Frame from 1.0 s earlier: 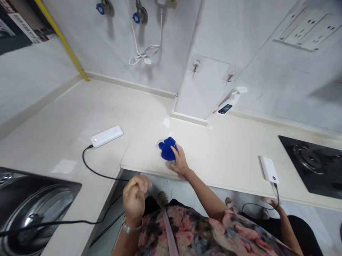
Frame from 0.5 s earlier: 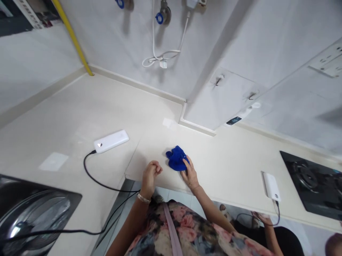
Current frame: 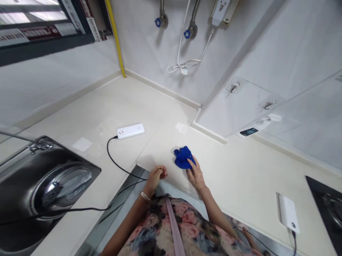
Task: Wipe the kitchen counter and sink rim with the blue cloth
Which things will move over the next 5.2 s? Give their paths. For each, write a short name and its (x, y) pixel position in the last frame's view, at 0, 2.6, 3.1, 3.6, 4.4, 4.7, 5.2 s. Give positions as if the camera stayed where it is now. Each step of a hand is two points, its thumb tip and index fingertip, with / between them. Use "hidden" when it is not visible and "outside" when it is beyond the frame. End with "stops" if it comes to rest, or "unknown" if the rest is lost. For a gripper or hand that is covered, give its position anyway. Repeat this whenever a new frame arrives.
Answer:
blue cloth: (184, 158) (184, 152) (184, 166) (184, 173) (198, 153) (184, 172) (181, 175)
left hand: (163, 169)/(164, 171) (180, 127)/(183, 128) (181, 162)/(177, 171) (176, 152)/(173, 158) (174, 138)/(170, 131) (167, 173)/(166, 170) (158, 194)/(166, 184)
right hand: (188, 168)/(186, 160) (189, 153)/(180, 154) (193, 157)/(185, 162) (203, 161)/(195, 168) (233, 151)/(227, 157) (200, 177)/(200, 178) (199, 193)/(194, 189)

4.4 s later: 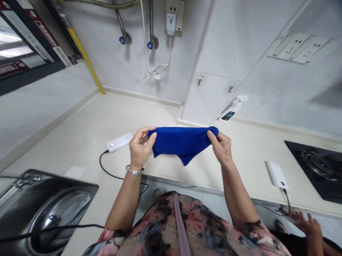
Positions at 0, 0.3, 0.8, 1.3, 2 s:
blue cloth: (182, 142) (179, 166) (179, 171) (180, 171) (187, 217)
left hand: (157, 134)/(154, 130) (163, 170)/(162, 169) (161, 195)/(167, 184) (166, 191)/(167, 187) (183, 204)/(182, 207)
right hand: (209, 132)/(208, 140) (195, 166)/(196, 167) (199, 182)/(195, 180) (199, 180)/(196, 179) (194, 212)/(187, 206)

